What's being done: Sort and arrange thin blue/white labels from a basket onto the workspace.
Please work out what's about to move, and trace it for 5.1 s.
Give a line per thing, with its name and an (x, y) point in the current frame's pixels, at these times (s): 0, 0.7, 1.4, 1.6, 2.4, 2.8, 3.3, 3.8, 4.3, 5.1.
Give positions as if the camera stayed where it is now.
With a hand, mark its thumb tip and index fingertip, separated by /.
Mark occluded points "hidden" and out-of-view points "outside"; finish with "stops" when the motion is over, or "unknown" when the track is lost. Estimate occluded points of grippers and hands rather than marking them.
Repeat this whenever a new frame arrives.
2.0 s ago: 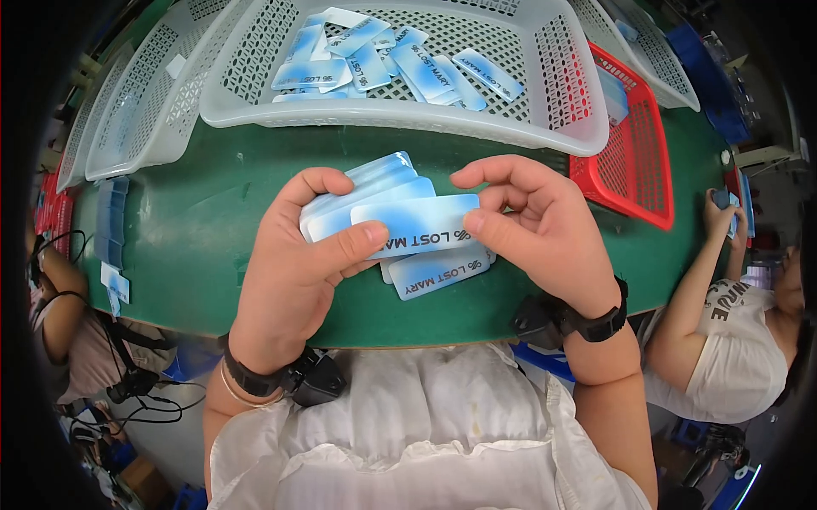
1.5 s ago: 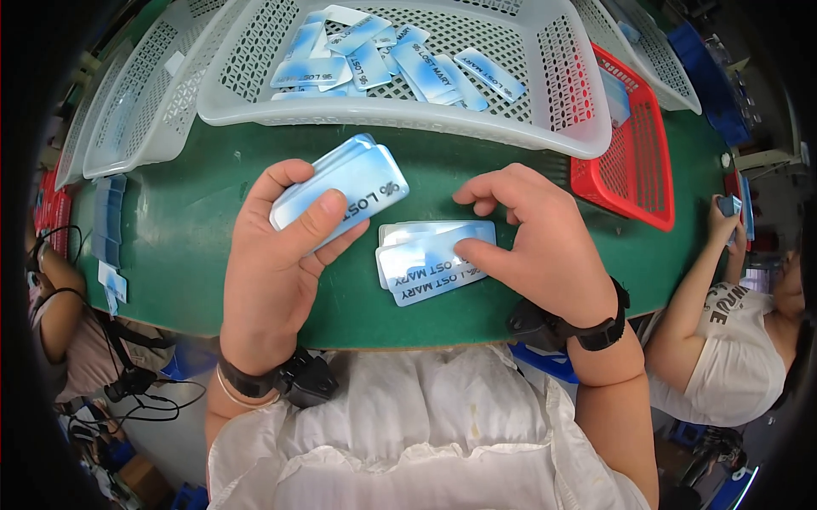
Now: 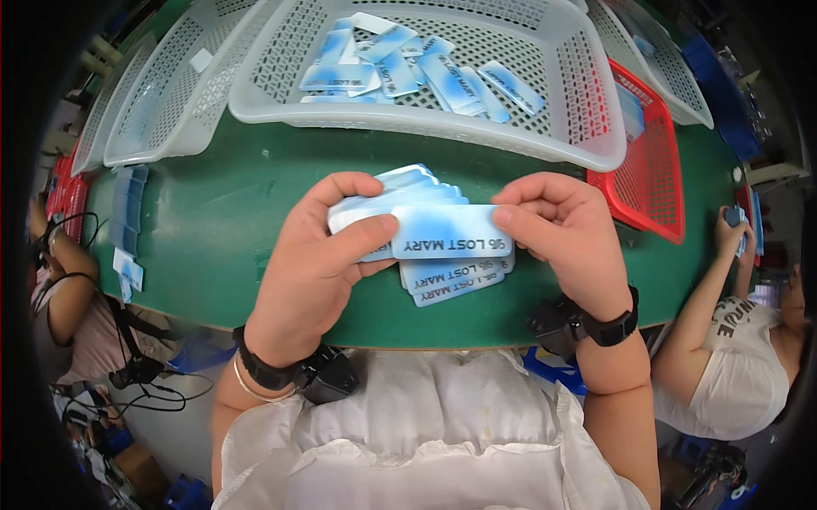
stack of blue and white labels: (383, 200) (391, 206) (386, 201) (389, 203) (375, 201) (387, 212) (381, 206) (379, 202) (384, 206) (360, 192)
pile of blue and white labels: (456, 277) (456, 277) (456, 277) (456, 277) (442, 256) (446, 252) (451, 262) stops
blue and white LOST MARY label: hidden hidden hidden hidden (379, 208) (395, 218) (439, 227) (440, 227) (448, 267) hidden
left hand: (381, 216)/(372, 185) (393, 228)/(384, 192) (364, 205)/(356, 177) (381, 213)/(374, 188) (347, 199)/(348, 175) (373, 211)/(367, 185) (373, 207)/(376, 188) (373, 210)/(372, 185) (368, 213)/(354, 178) (341, 192)/(326, 171)
right hand: (499, 214)/(496, 205) (475, 229)/(479, 205) (478, 238)/(490, 201) (476, 227)/(483, 201) (470, 280)/(451, 236) (468, 252)/(465, 192) (482, 216)/(488, 189) (483, 215)/(488, 188) (470, 228)/(481, 191) (482, 226)/(492, 202)

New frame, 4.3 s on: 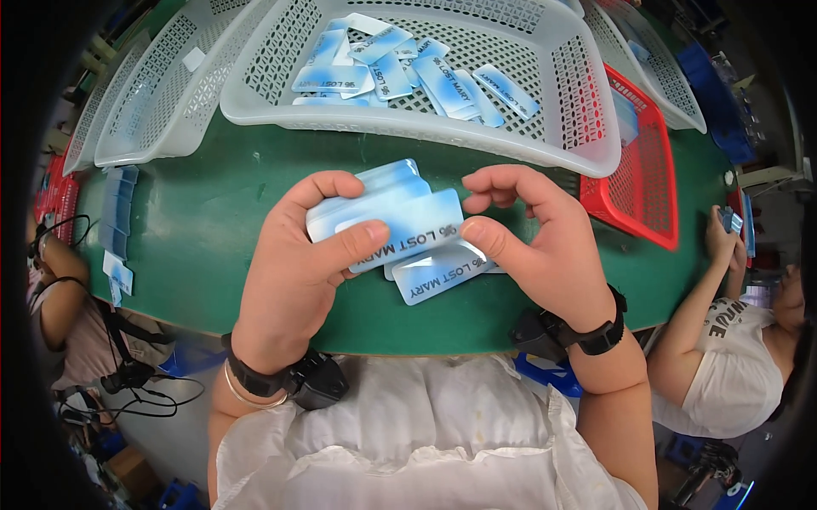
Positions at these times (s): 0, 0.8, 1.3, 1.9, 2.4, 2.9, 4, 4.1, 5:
stack of blue and white labels: (379, 210) (355, 196) (364, 201) (344, 197) (338, 201) (369, 227) (352, 216) (352, 217) (440, 226)
pile of blue and white labels: (443, 270) (443, 270) (443, 270) (442, 270) (429, 272) (418, 302) (444, 238) (443, 237) (470, 271)
blue and white LOST MARY label: hidden (373, 215) (429, 228) (441, 291) hidden hidden hidden hidden hidden
left hand: (364, 218)/(349, 182) (336, 196)/(321, 174) (362, 202)/(356, 194) (323, 183)/(321, 176) (318, 193)/(315, 181) (371, 245)/(352, 238) (343, 212)/(316, 208) (339, 211)/(311, 206) (445, 236)/(408, 217)
right hand: (466, 233)/(477, 196) (477, 231)/(488, 207) (480, 213)/(480, 206) (473, 276)/(471, 232) (465, 287)/(456, 222) (464, 304)/(445, 277) (467, 262)/(446, 199) (468, 258)/(445, 196) (494, 210)/(489, 180)

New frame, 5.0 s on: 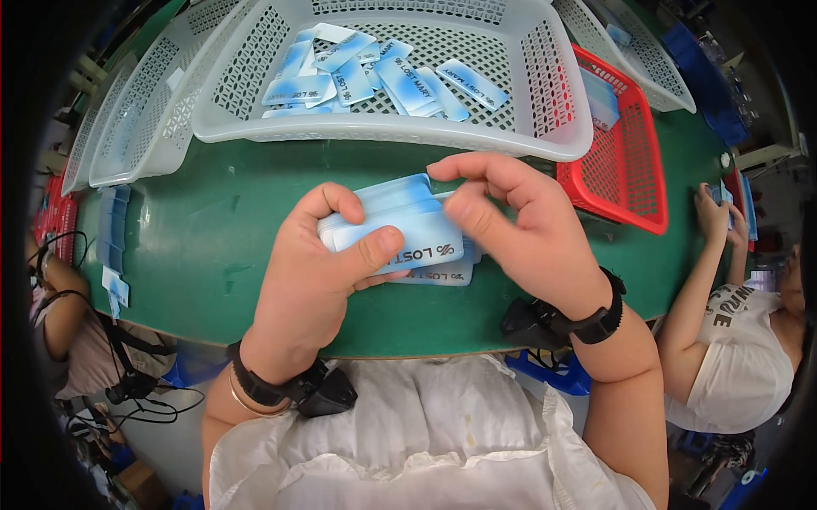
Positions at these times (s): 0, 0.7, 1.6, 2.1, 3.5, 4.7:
stack of blue and white labels: (393, 226) (360, 207) (370, 213) (373, 209) (362, 209) (358, 205)
left hand: (398, 235)/(362, 219) (356, 213)/(345, 197) (374, 219)/(361, 203) (360, 214)/(346, 203) (345, 210)/(346, 196) (357, 207)/(347, 205)
right hand: (447, 206)/(445, 175) (462, 200)/(454, 189) (452, 207)/(450, 202) (458, 194)/(449, 190) (455, 206)/(459, 193) (459, 204)/(454, 201)

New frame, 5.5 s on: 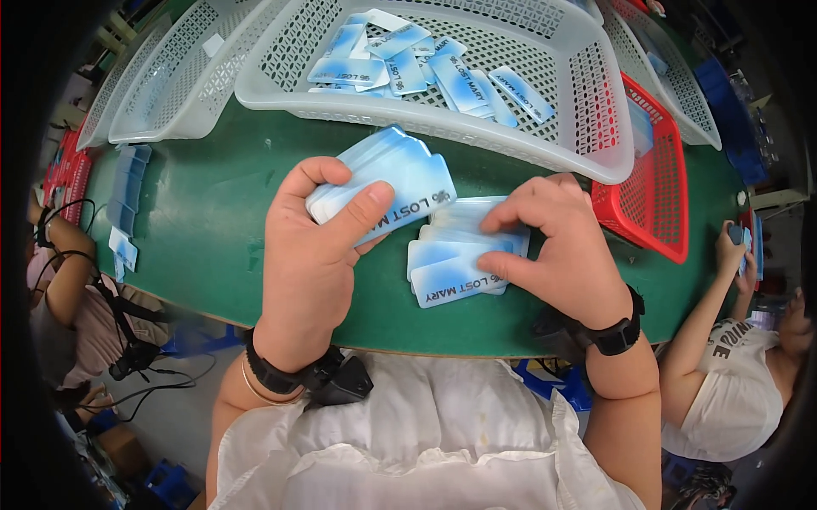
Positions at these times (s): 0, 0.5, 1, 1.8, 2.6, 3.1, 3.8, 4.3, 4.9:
stack of blue and white labels: (383, 186) (410, 201) (400, 194) (391, 193) (392, 193) (381, 189) (401, 204) (386, 198) (402, 206)
pile of blue and white labels: (462, 251) (462, 251) (462, 251) (462, 251) (459, 277) (454, 241) (449, 275) stops
blue and white LOST MARY label: hidden hidden hidden hidden hidden hidden (434, 231) (453, 216) (445, 272)
left hand: (384, 187)/(356, 176) (408, 208)/(393, 198) (388, 202)/(375, 192) (370, 181)/(375, 182) (376, 196)/(362, 168) (362, 191)/(353, 166) (407, 215)/(398, 189) (376, 193)/(384, 181) (390, 204)/(380, 182)
right hand: (498, 249)/(496, 219) (493, 225)/(495, 202) (505, 213)/(498, 213) (508, 210)/(507, 191) (491, 309)/(466, 237) (478, 271)/(482, 219) (479, 230)/(482, 205) (497, 206)/(494, 195) (473, 226)/(479, 201)

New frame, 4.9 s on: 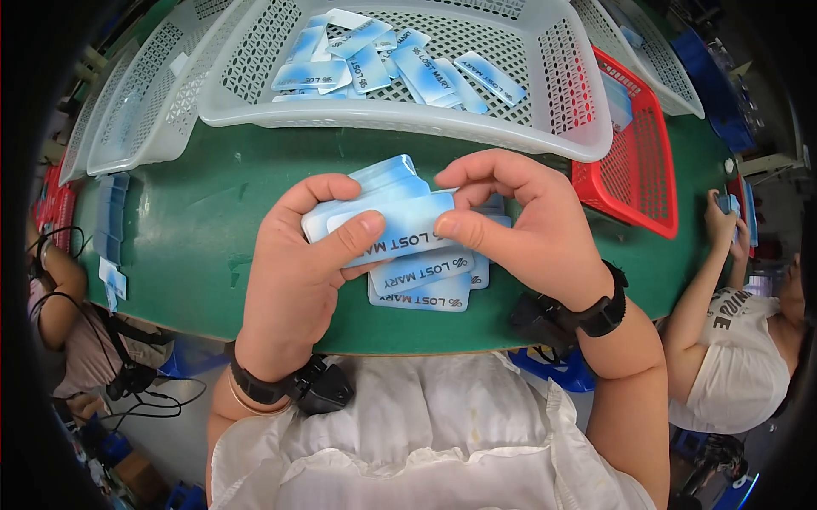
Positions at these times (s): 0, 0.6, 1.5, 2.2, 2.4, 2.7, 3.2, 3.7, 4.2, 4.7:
stack of blue and white labels: (374, 207) (343, 193) (355, 199) (368, 205) (357, 193) (353, 190) (333, 187) (331, 195) stops
pile of blue and white labels: (430, 274) (430, 274) (414, 253) (425, 257) stops
blue and white LOST MARY label: hidden hidden (362, 206) (404, 224) (412, 216) (413, 217) (420, 284) stops
left hand: (360, 206)/(350, 184) (300, 192)/(312, 172) (325, 191)/(332, 172) (374, 213)/(365, 187) (341, 190)/(355, 181) (338, 193)/(354, 178) (308, 190)/(316, 166) (293, 193)/(306, 164) stops
right hand: (447, 220)/(453, 193) (464, 208)/(467, 197) (446, 272)/(422, 232) (450, 209)/(454, 171) (457, 198)/(453, 178) (460, 197)/(454, 180) (467, 257)/(461, 238) (488, 240)/(462, 181) (471, 232)/(450, 177) (447, 238)/(415, 195)

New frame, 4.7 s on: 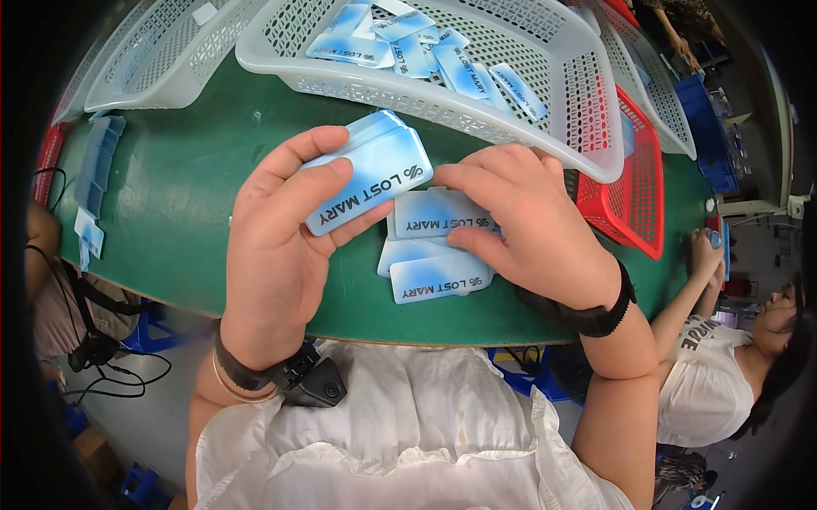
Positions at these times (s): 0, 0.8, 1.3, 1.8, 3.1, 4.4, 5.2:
stack of blue and white labels: (369, 172) (365, 172) (384, 176) (428, 185) (435, 180) (453, 176) (454, 136)
pile of blue and white labels: (438, 251) (443, 251) (429, 273) (443, 236) (507, 198) (500, 247) (496, 268)
left hand: (335, 158)/(347, 136) (324, 159)/(338, 131) (363, 176)/(366, 143) (421, 200)/(416, 157) (441, 173)/(467, 152) (452, 175)/(486, 150) (456, 130)/(493, 91)
right hand: (468, 232)/(447, 186) (460, 279)/(465, 193) (471, 295)/(464, 257) (465, 257)/(463, 209) (513, 227)/(519, 176) (512, 253)/(495, 180) (663, 191)/(634, 178)

